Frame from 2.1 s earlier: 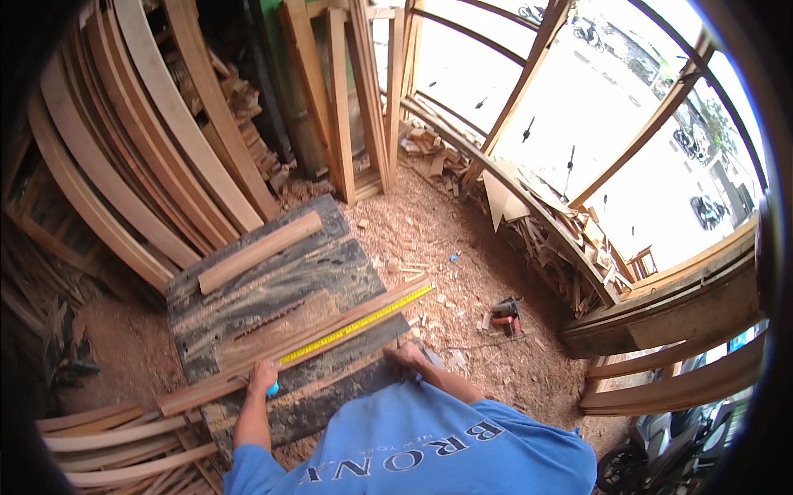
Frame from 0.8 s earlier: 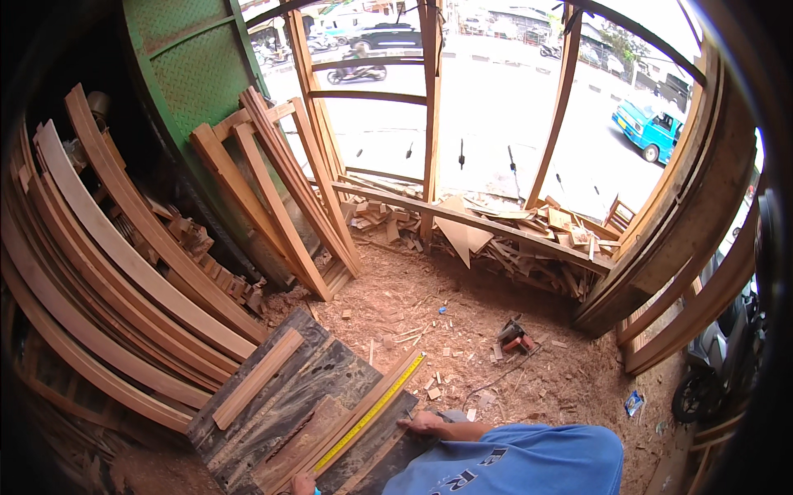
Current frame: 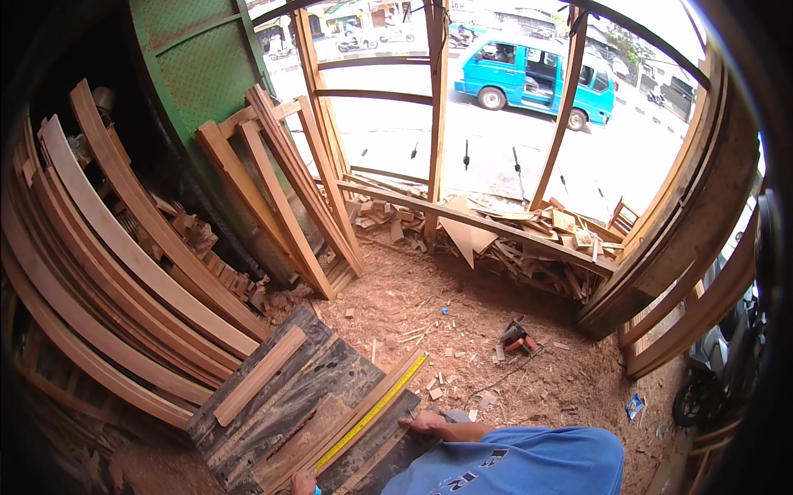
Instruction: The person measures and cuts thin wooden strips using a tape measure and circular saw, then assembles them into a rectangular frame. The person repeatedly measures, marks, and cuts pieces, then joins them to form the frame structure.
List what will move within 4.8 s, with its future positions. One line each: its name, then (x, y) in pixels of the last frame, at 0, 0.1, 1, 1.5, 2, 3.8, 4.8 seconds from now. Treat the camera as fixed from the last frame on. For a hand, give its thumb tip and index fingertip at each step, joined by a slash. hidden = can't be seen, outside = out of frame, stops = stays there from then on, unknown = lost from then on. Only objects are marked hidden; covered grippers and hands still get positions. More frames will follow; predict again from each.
dark pencil: (411, 415) (411, 415) (412, 414) (412, 414) (412, 414) (384, 402) (381, 403)
right hand: (400, 421)/(418, 427) (400, 420)/(419, 426) (401, 419)/(421, 427) (401, 420)/(420, 426) (401, 421)/(420, 427) (368, 415)/(372, 419) (362, 412)/(368, 420)

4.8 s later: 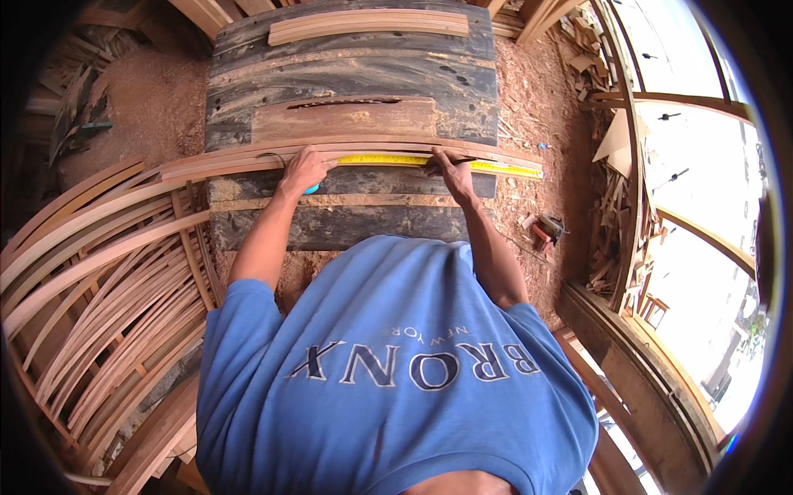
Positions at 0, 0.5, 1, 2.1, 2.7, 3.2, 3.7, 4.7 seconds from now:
dark pencil: (462, 160) (461, 161) (490, 165) (477, 158) (471, 154) (465, 145) (480, 157) (444, 153)
right hand: (438, 148)/(431, 159) (435, 149)/(428, 158) (471, 144)/(458, 148) (450, 139)/(441, 145) (441, 139)/(439, 145) (430, 134)/(434, 143) (451, 131)/(449, 138) (417, 142)/(424, 154)

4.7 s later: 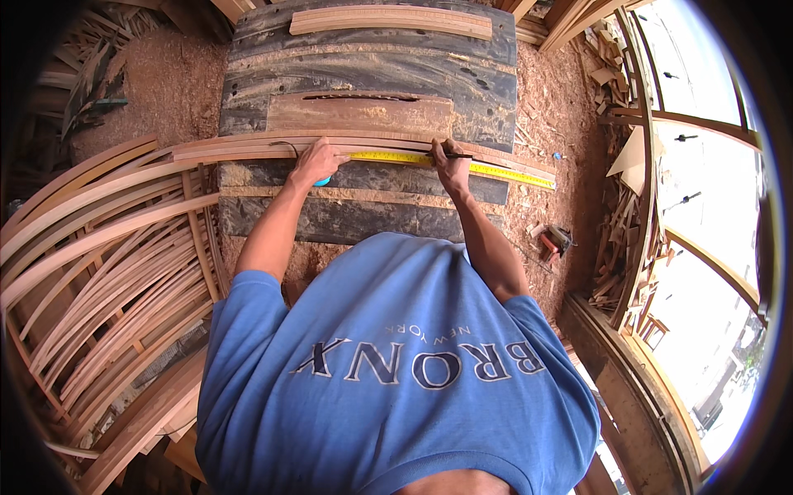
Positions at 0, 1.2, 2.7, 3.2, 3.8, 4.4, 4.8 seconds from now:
blue tape measure: (322, 181) (338, 185) (333, 203) (325, 212) stops
dark pencil: (458, 156) (528, 216) (371, 215) stops
bundle of long wooden strips: (367, 147) (367, 147) (367, 147) (380, 149) (426, 159) (477, 166) (476, 163)
left hand: (345, 160)/(340, 156) (360, 173)/(363, 169) (344, 200)/(336, 181) (334, 159)/(343, 122) (389, 168)/(405, 138) (457, 178)/(472, 149) (456, 174)/(471, 146)
right hand: (432, 143)/(439, 155) (524, 183)/(513, 176) (438, 200)/(436, 194) (394, 169)/(394, 126) (451, 173)/(453, 146) (493, 196)/(501, 177) (497, 258)/(498, 253)

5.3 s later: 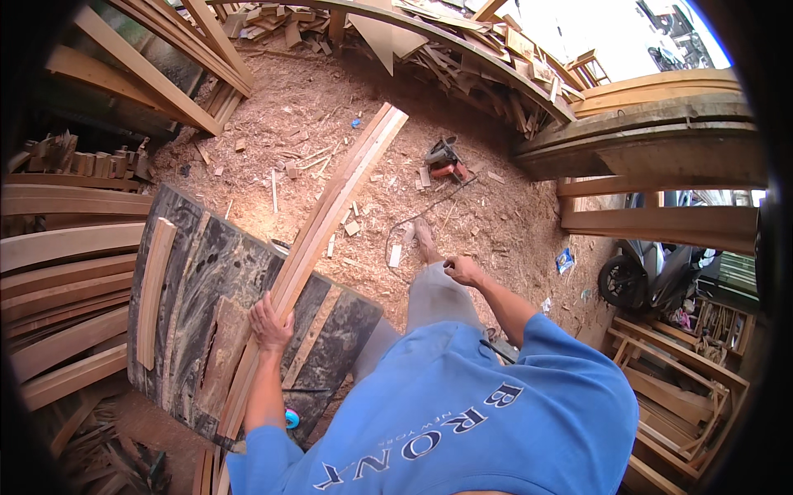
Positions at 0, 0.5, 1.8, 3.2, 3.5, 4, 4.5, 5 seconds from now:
bundle of long wooden strips: (297, 267) (281, 295) (289, 284) (285, 299) (285, 300) (287, 298) (286, 301) (284, 304)
red circular saw: (446, 161) (446, 161) (500, 250) (362, 273) (358, 273) (357, 277) (355, 270) (352, 269)
left hand: (289, 315)/(265, 292) (265, 355)/(237, 330) (290, 311)/(266, 289) (302, 300)/(273, 279) stops
right hand: (448, 270)/(447, 266) (434, 188)/(434, 186) (504, 288)/(506, 265) (348, 293)/(359, 276) (343, 296)/(351, 279) (340, 301)/(350, 285) (344, 301)/(355, 283) (343, 299)/(344, 284)

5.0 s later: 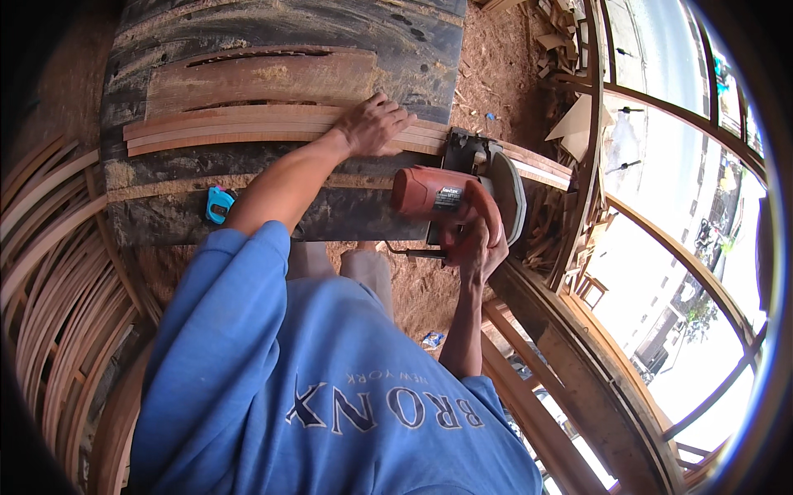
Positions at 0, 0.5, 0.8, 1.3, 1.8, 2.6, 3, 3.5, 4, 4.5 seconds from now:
bundle of long wooden strips: (372, 130) (371, 130) (372, 131) (341, 127) (304, 127) (341, 130) (306, 119) (249, 131) (149, 261) (155, 287)
red circular saw: (462, 196) (463, 191) (463, 186) (467, 170) (471, 154) (567, 265) (557, 261) (522, 230) (492, 208) (492, 205)
left hand: (397, 153)/(413, 116) (397, 153)/(412, 115) (398, 152)/(413, 115) (404, 150)/(413, 116) (403, 143)/(416, 108) (376, 146)/(397, 112) (303, 137)/(340, 104) (348, 182)/(347, 166) (324, 180)/(320, 176) (326, 183)/(328, 174)
right hand: (480, 216)/(477, 205) (482, 215)/(478, 212) (484, 211)/(479, 205) (488, 199)/(482, 188) (491, 181)/(488, 173) (563, 278)/(560, 272) (538, 267)/(537, 267) (496, 224)/(498, 225) (465, 204)/(464, 206) (409, 137)/(407, 131)

